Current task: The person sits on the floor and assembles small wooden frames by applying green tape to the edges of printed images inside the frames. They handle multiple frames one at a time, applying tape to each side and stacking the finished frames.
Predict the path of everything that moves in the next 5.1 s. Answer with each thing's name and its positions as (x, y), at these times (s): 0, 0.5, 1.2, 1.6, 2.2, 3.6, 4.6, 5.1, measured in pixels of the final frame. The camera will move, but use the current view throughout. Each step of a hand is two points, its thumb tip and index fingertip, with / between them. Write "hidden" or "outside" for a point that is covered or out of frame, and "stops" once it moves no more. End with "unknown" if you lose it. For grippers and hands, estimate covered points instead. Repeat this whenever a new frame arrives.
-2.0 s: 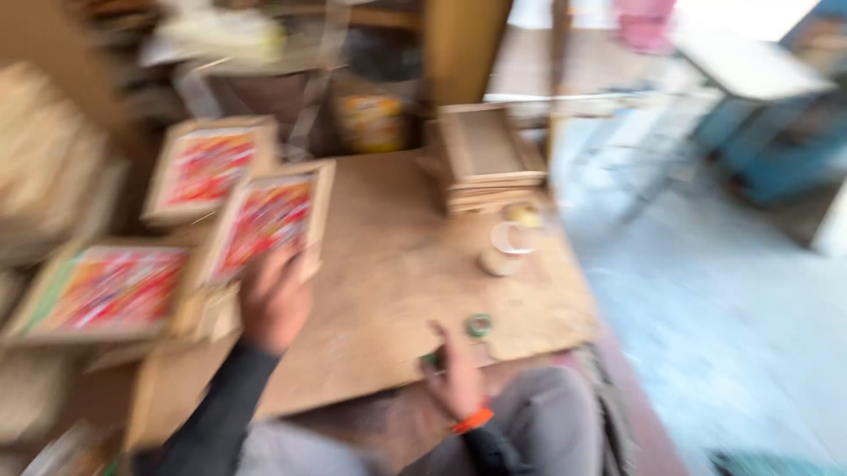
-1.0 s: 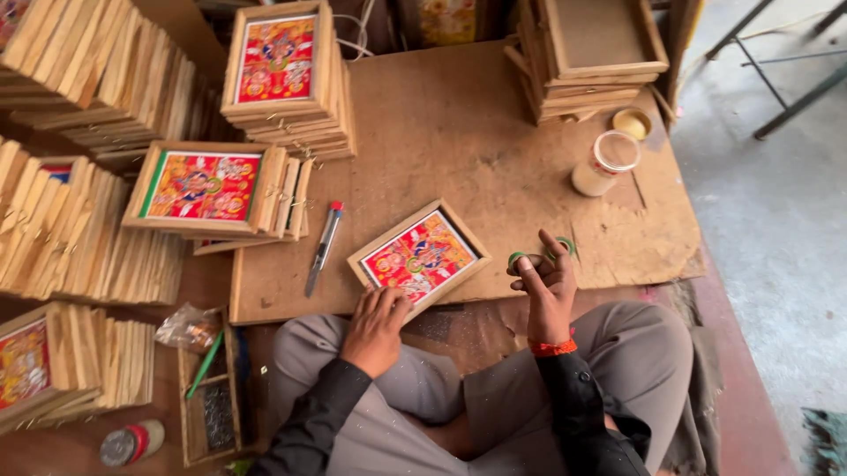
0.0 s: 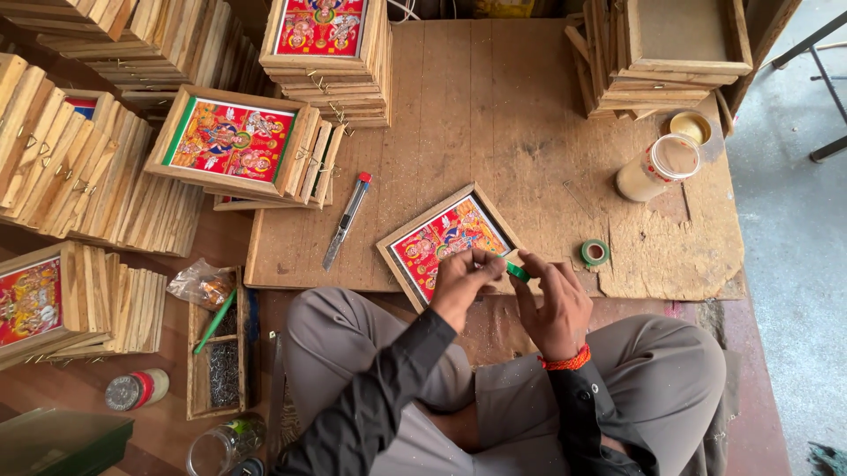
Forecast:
green tape roll: (517, 272) (536, 259) (493, 269) (500, 276) (492, 278) (537, 268) (487, 273) (482, 287)
left hand: (499, 263)/(497, 265) (485, 211)/(476, 210) (473, 259)/(477, 260) (488, 270)/(491, 275) (486, 276)/(490, 279) (455, 304)/(464, 292) (473, 304)/(479, 279) (479, 297)/(482, 271)
right hand: (517, 276)/(525, 253) (537, 258)/(538, 243) (496, 275)/(496, 262) (508, 277)/(504, 263) (492, 283)/(495, 253) (548, 268)/(542, 273) (502, 289)/(497, 280) (488, 298)/(482, 292)

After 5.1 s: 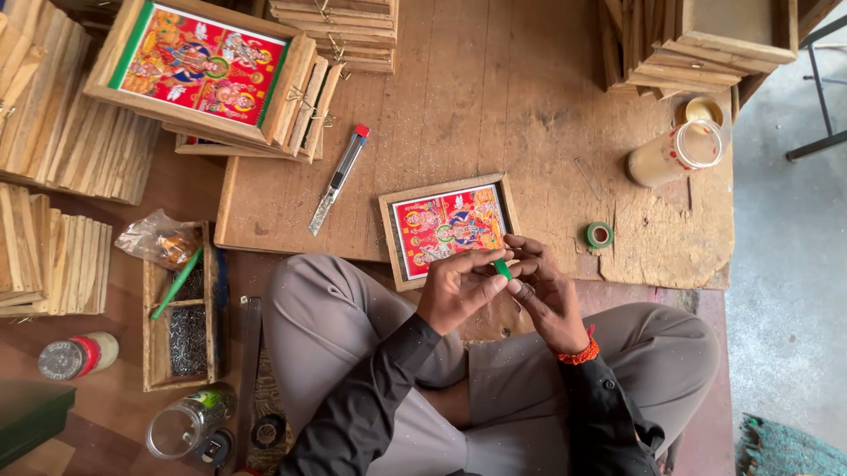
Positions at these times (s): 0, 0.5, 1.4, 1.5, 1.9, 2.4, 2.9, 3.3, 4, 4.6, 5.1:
green tape roll: (503, 270) (515, 273) (567, 321) (573, 324) (572, 323) (561, 322) (560, 314) (577, 349) (573, 440) (554, 455) (562, 437)
left hand: (500, 281)/(503, 252) (511, 290)/(518, 253) (560, 331)/(563, 305) (565, 331)/(565, 306) (571, 345)/(579, 318) (573, 343)/(571, 307) (563, 346)/(583, 335) (588, 381)/(582, 326) (564, 454)/(591, 442) outside/(548, 437) (545, 467)/(543, 439)
right hand: (509, 283)/(503, 276) (520, 288)/(507, 281) (570, 339)/(561, 323) (578, 340)/(560, 323) (573, 344)/(558, 330) (558, 338)/(548, 326) (553, 333)/(550, 323) (574, 367)/(566, 355) outside/(554, 427) outside/(540, 449) (579, 450)/(554, 441)

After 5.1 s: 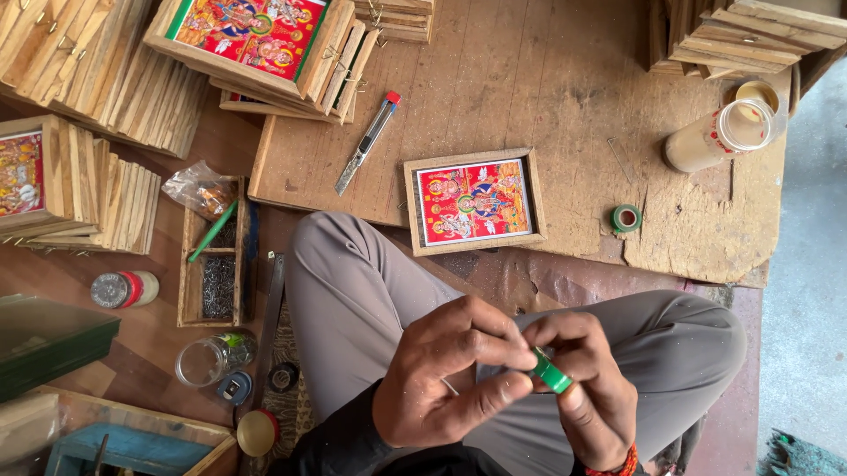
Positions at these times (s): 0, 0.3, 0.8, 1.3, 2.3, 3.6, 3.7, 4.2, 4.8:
green tape roll: (549, 372) (565, 381) (562, 361) (559, 353) (542, 327) (541, 322) (543, 317) (551, 266) (544, 246)
left hand: (526, 388)/(527, 362) (541, 392)/(539, 387) (537, 385)/(529, 384) (537, 363)/(547, 340) (526, 333)/(530, 312) (537, 317)/(526, 312) (534, 312)/(521, 313) (539, 252)/(540, 258) (525, 153)/(517, 153)
right hand: (567, 390)/(544, 385) (602, 371)/(571, 393) (597, 353)/(562, 377) (592, 343)/(557, 367) (575, 314)/(546, 336) (566, 311)/(536, 325) (563, 300)/(527, 306) (548, 261)/(559, 252) (543, 251)/(541, 227)

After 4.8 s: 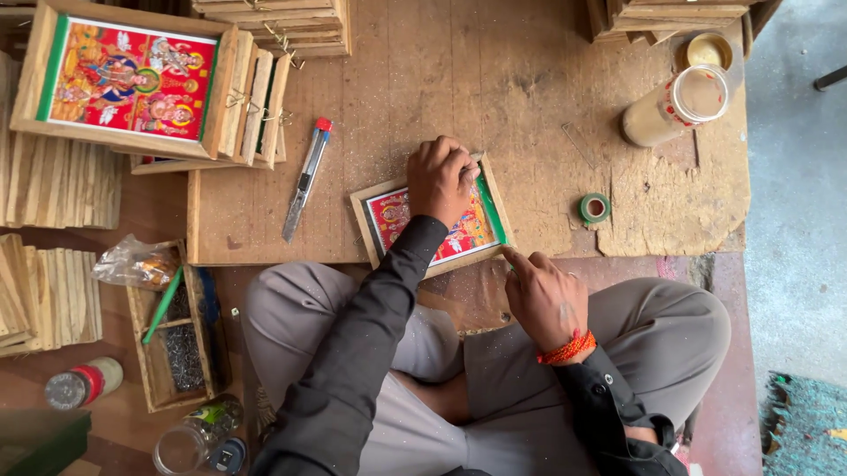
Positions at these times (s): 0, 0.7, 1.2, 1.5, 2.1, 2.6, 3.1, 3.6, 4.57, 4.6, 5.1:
wooden frame with red deity print: (431, 217) (431, 217) (432, 220) (429, 230) (432, 226) (433, 229) (432, 225) (433, 221) (447, 219) stops
green tape roll: (511, 268) (506, 262) (513, 270) (507, 258) (508, 261) (513, 271) (518, 273) (517, 270) (553, 241) stops
utility knife with red cap: (307, 178) (307, 178) (307, 178) (307, 178) (307, 178) (321, 167) (442, 187) (480, 189) (368, 128) stops
left hand: (474, 167)/(466, 170) (474, 169)/(465, 170) (466, 225)/(498, 230) (473, 234)/(491, 228) (461, 197)/(459, 175) (326, 184)/(310, 143) (458, 187)/(435, 182) (492, 187)/(472, 178) (404, 237)/(410, 225) (405, 246)/(411, 236) (423, 267)/(428, 260)
right hand: (511, 275)/(505, 248) (507, 273)/(499, 241) (508, 271)/(511, 225) (505, 273)/(513, 223) (513, 274)/(511, 223) (509, 280)/(509, 226) (511, 282)/(509, 226) (512, 278)/(509, 223) (555, 236)/(584, 193) (558, 234)/(586, 193) (558, 238)/(564, 202)

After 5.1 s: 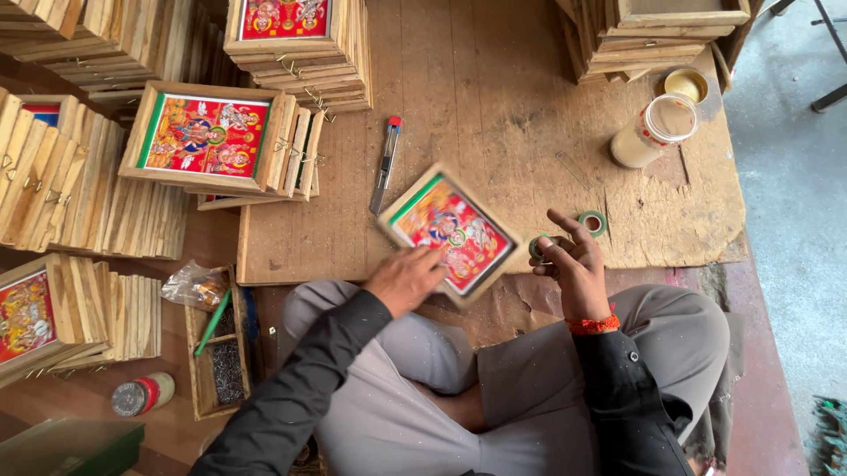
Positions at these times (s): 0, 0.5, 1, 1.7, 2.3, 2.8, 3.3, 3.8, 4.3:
green tape roll: (541, 247) (522, 251) (522, 267) (506, 280) (503, 277) (512, 271) (516, 280) (516, 274) hidden
left hand: (433, 276)/(438, 270) (515, 266)/(515, 257) (496, 230)/(489, 231) (481, 198)/(478, 201) (482, 201)/(479, 189) (461, 211)/(475, 195) (466, 252)/(504, 257) (460, 207)/(480, 188) (575, 158)/(584, 151)
right hand: (546, 241)/(551, 212) (520, 251)/(531, 215) (512, 269)/(517, 260) (508, 289)/(500, 261) (506, 275)/(499, 260) (512, 282)/(510, 240) (509, 289)/(509, 241) (517, 286)/(509, 238) (514, 282)/(518, 244)

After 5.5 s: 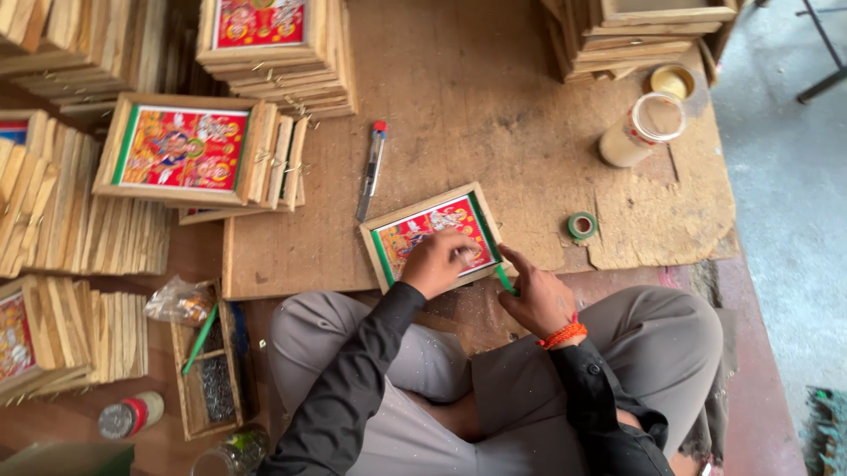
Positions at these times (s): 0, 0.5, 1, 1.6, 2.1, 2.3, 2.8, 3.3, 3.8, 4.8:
wooden frame with red deity print: (431, 241) (434, 240) (435, 241) (303, 193) (160, 148) (169, 148) stops
wooden frame with red deity print: (261, 21) (261, 21) (261, 21) (261, 21) (261, 21) (261, 21) (346, 34) (449, 203) (460, 276) (440, 249)
green tape roll: (507, 282) (509, 283) (509, 278) (524, 267) (513, 271) (513, 272) (533, 253) (575, 247) (568, 245) (497, 272)
left hand: (470, 253)/(472, 248) (477, 258)/(492, 250) (477, 259)/(490, 255) (323, 268)/(334, 253) (216, 196)/(223, 172) (324, 143)/(319, 117) (379, 116)/(363, 102) (376, 194)/(384, 198) (410, 326)/(402, 321) (495, 303)/(485, 291)
right hand: (506, 296)/(501, 243) (508, 295)/(506, 241) (509, 286)/(521, 233) (520, 261)/(554, 217) (507, 266)/(541, 219) (507, 268)/(540, 219) (535, 250)/(575, 209) (579, 246)/(624, 216) (576, 247)/(619, 218) (500, 273)/(526, 217)

